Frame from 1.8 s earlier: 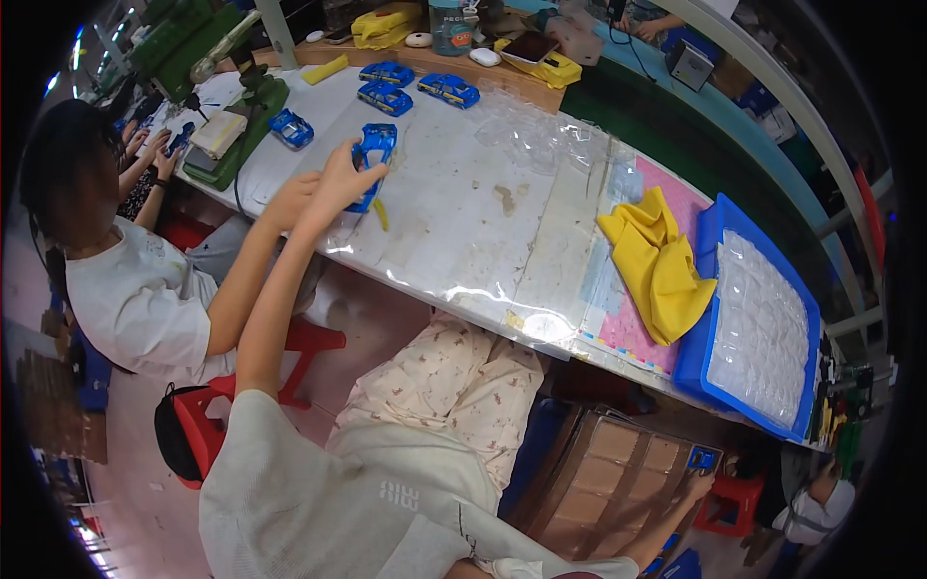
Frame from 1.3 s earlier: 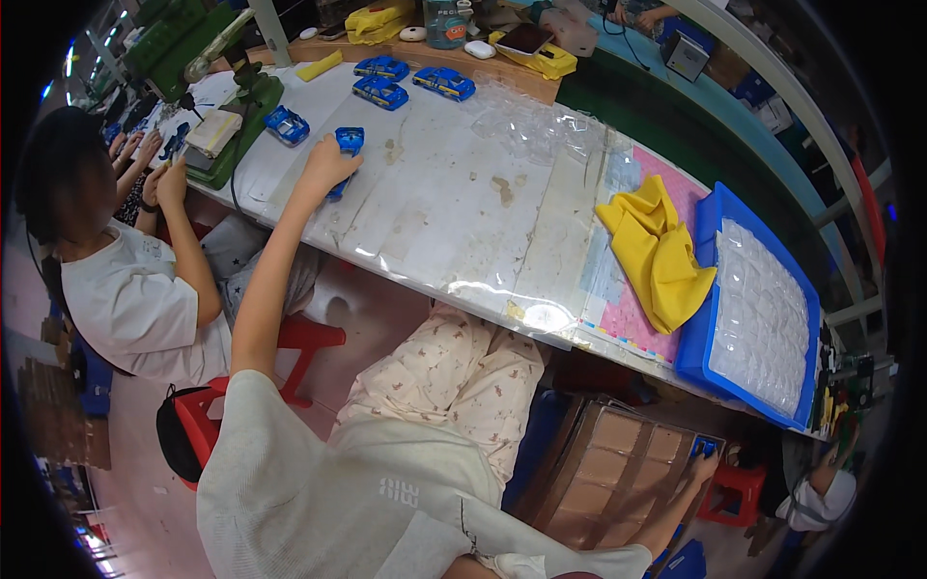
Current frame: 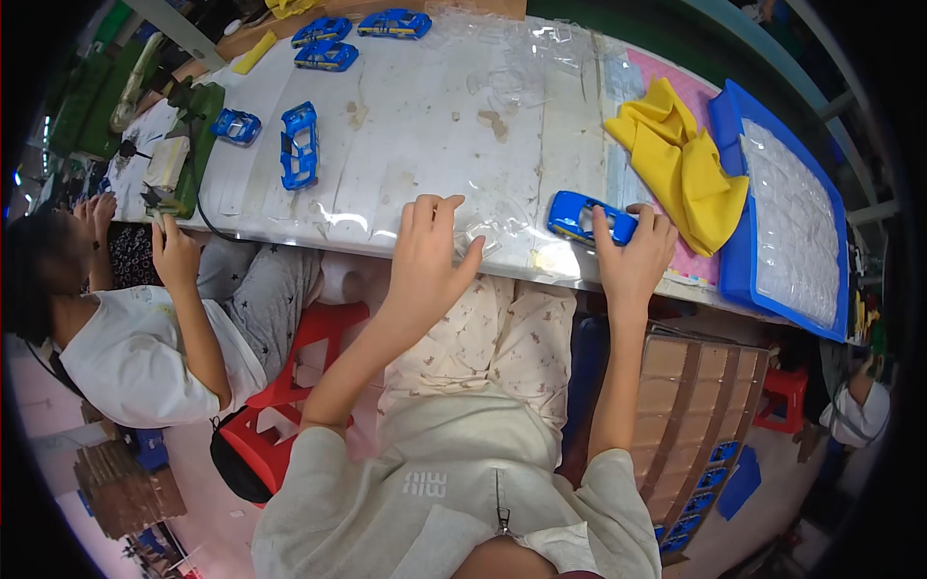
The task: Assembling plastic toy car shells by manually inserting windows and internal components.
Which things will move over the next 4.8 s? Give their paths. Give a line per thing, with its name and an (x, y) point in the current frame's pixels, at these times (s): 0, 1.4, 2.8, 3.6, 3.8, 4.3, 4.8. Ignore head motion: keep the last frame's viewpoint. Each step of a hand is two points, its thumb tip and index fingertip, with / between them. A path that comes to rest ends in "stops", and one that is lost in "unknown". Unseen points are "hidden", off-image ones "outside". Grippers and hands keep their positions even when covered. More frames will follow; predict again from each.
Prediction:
blue toy car shell: (591, 220) (612, 239) (564, 328) (543, 331) (545, 329) stops
clear plastic window insert: (484, 232) (502, 290) (561, 343) (545, 334) (546, 326) stops
left hand: (475, 242)/(461, 201) (481, 334)/(486, 321) (536, 378)/(550, 371) (542, 308)/(532, 289) (542, 305)/(529, 291) (538, 299)/(532, 289) (541, 302)/(535, 285)
right hand: (596, 214)/(636, 212) (658, 235)/(603, 214) (610, 326)/(570, 294) (571, 331)/(557, 298) (548, 318)/(546, 301) (552, 311)/(548, 311) (552, 310)/(549, 308)

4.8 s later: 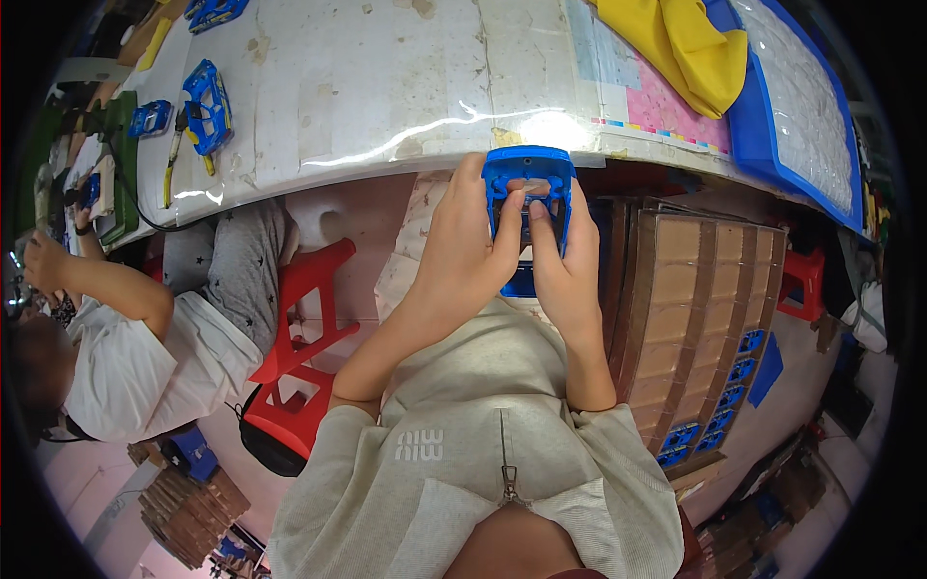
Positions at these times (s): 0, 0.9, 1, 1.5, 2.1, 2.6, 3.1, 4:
blue toy car shell: (527, 220) (516, 202) (516, 198) (374, 125) (260, 85) stops
blue toy car shell: hidden hidden hidden hidden hidden (759, 340) (744, 339) (661, 257)
clear plastic window insert: (529, 219) (520, 201) (519, 196) (382, 119) hidden hidden hidden hidden
clear plastic window insert: hidden hidden hidden hidden hidden outside (472, 89) (547, 150)
left hand: (522, 194)/(510, 174) (505, 185)/(494, 166) (508, 192)/(492, 166) (419, 103)/(340, 74) outside outside (454, 77)/(455, 69) (540, 190)/(553, 180)
right hand: (538, 201)/(533, 199) (526, 217)/(517, 201) (530, 212)/(522, 196) (464, 253)/(499, 158) (566, 233)/(562, 204) (746, 325)/(749, 324) (746, 327)/(755, 333) (694, 272)/(684, 227)

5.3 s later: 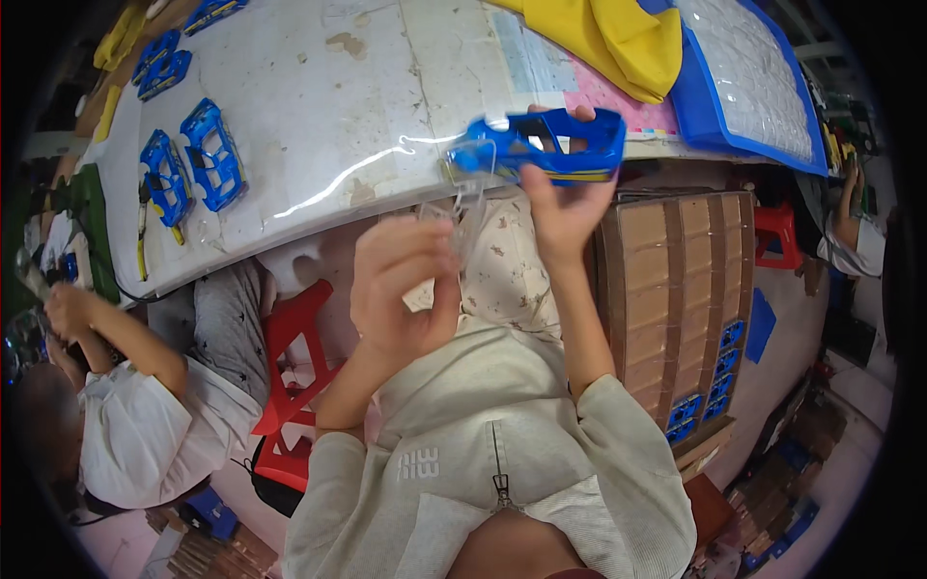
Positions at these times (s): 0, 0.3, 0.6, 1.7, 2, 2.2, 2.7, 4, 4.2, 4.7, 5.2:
blue toy car shell: (539, 148) (489, 152) (485, 154) (480, 157) (482, 156) (479, 159) (498, 194) (520, 223) (508, 212) (509, 210) (501, 212)
clear plastic window insert: (463, 210) (500, 193) (491, 177) (489, 169) (487, 162) (486, 166) (503, 198) (520, 218) (512, 210) (509, 204) (501, 205)
left hand: (452, 255)/(444, 258) (485, 235)/(495, 227) (487, 235)/(493, 214) (491, 216)/(492, 209) (506, 208)/(494, 187) (473, 145)/(440, 111) (485, 161)/(462, 136) (511, 195)/(494, 174) (496, 189)/(478, 175) (498, 215)/(491, 182) (516, 227)/(511, 199)
right hand: (515, 168)/(587, 112) (465, 207)/(542, 156) (461, 217)/(535, 171) (457, 214)/(526, 174) (460, 210)/(529, 173) (456, 206)/(524, 176) (516, 215)/(553, 155) (530, 206)/(524, 194) (523, 225)/(515, 205) stops

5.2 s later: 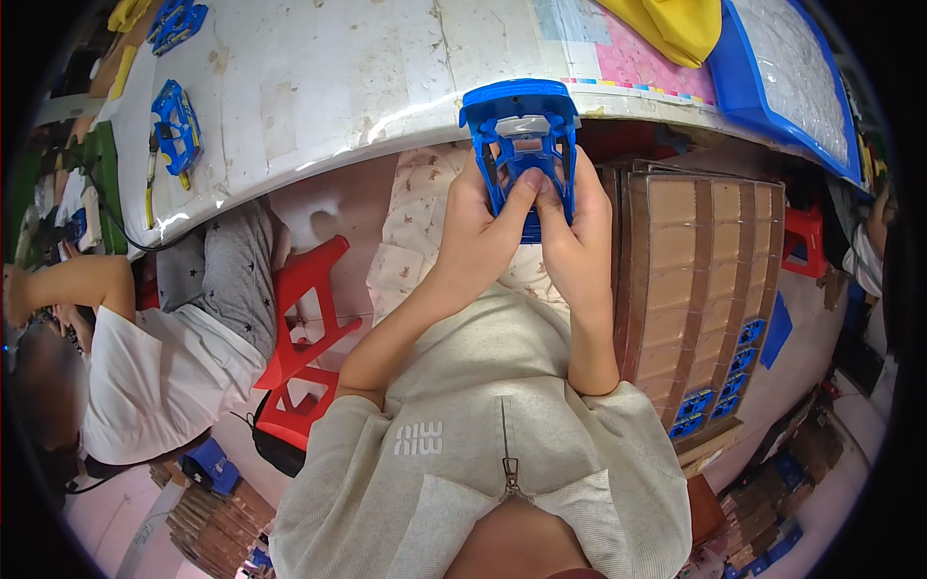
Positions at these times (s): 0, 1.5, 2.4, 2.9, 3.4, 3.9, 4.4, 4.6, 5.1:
blue toy car shell: (523, 156) (520, 159) (511, 171) (519, 179) (519, 179) (179, 123) stops
blue toy car shell: hidden hidden hidden hidden hidden hidden hidden (777, 345) (759, 320)
clear plastic window insert: (524, 152) (523, 155) (514, 167) (520, 172) (519, 174) (201, 118) hidden hidden hidden
left hand: (539, 176)/(535, 147) (532, 172)/(534, 153) (509, 162)/(505, 145) (509, 165)/(507, 155) (498, 164)/(491, 151) (188, 117)/(177, 124) outside outside (318, 32)/(340, 12)
right hand: (540, 176)/(535, 158) (539, 174)/(531, 160) (527, 174)/(526, 168) (529, 162)/(534, 161) (511, 172)/(524, 157) (524, 165)/(532, 126) (654, 194)/(657, 183) (687, 233)/(687, 227) (749, 314)/(759, 320)

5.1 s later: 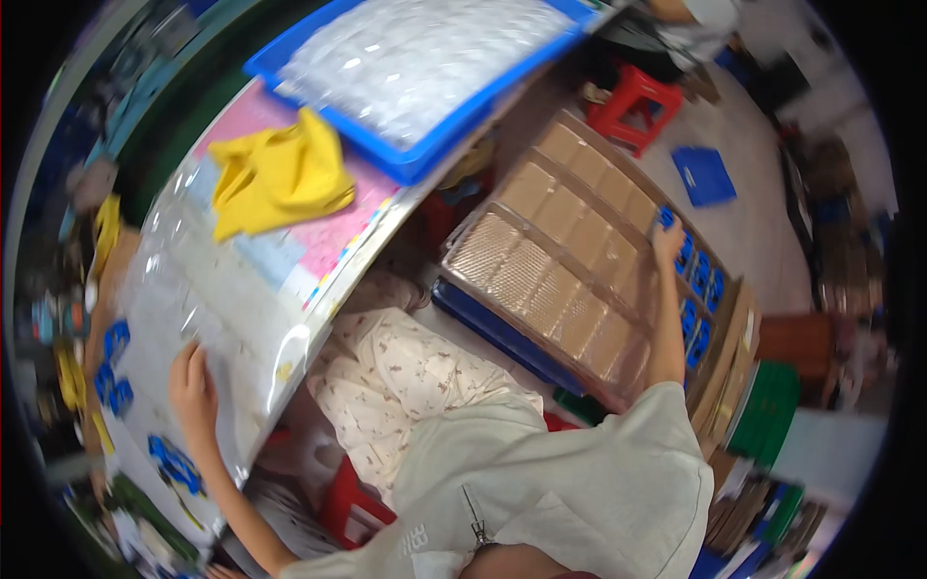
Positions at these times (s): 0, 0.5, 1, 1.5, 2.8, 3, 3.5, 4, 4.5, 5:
blue toy car shell: (666, 223) (700, 224) (452, 268) (205, 391) (224, 412) (224, 411) (223, 413) (210, 437) (182, 483) (191, 483)
clear plastic window insert: (193, 336) (227, 375) (261, 335) (356, 390) (316, 344) (311, 332) (312, 326) (321, 341) (321, 370) (326, 370)
left hand: (194, 362)/(194, 345) (227, 377)/(220, 370) (272, 345)/(265, 338) (359, 411)/(355, 408) (345, 382)/(335, 369) (348, 368)/(335, 357) (350, 353)/(337, 341) (303, 332)/(279, 330) (306, 359)/(287, 356) (313, 366)/(297, 361)
right hand: (663, 223)/(675, 215) (689, 205)/(711, 208) (506, 224)/(512, 182) (301, 307)/(319, 245) (333, 353)/(339, 304) (333, 354)/(342, 305) (337, 349)/(340, 306) (329, 369)/(334, 341) (324, 369)/(311, 351) (325, 360)/(316, 356)

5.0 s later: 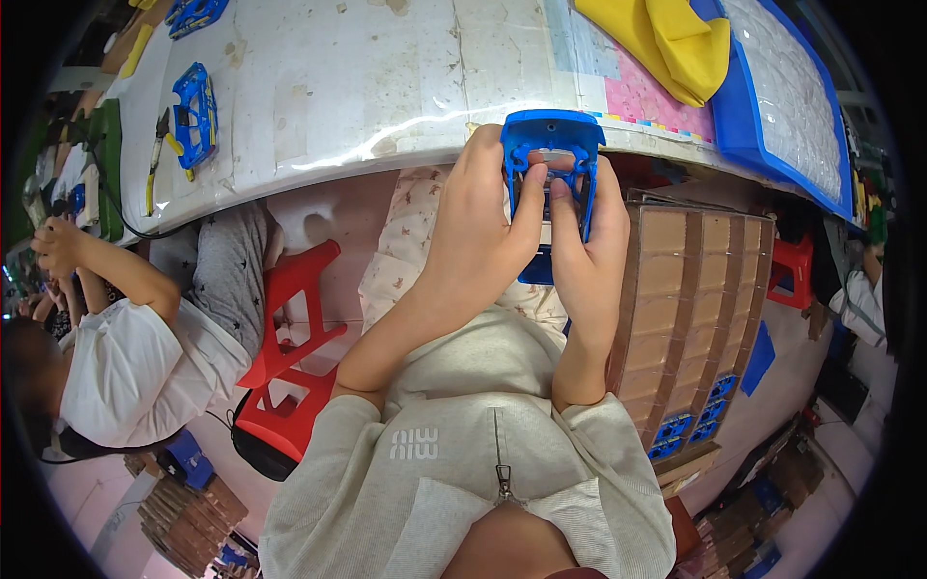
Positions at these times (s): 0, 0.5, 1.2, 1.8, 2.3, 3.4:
blue toy car shell: (550, 194) (554, 199) (531, 184) (540, 186) (552, 179) (445, 180)
clear plastic window insert: (550, 191) (556, 192) (544, 183) (544, 178) (551, 175) (445, 189)
left hand: (540, 173)/(525, 149) (544, 175)/(525, 159) (528, 160)/(510, 147) (530, 171)/(517, 154) (549, 211)/(532, 154) (385, 169)/(469, 129)
right hand: (558, 182)/(554, 168) (562, 180)/(563, 176) (546, 202)/(544, 169) (545, 199)/(537, 173) (547, 199)/(542, 165) (591, 175)/(602, 135)

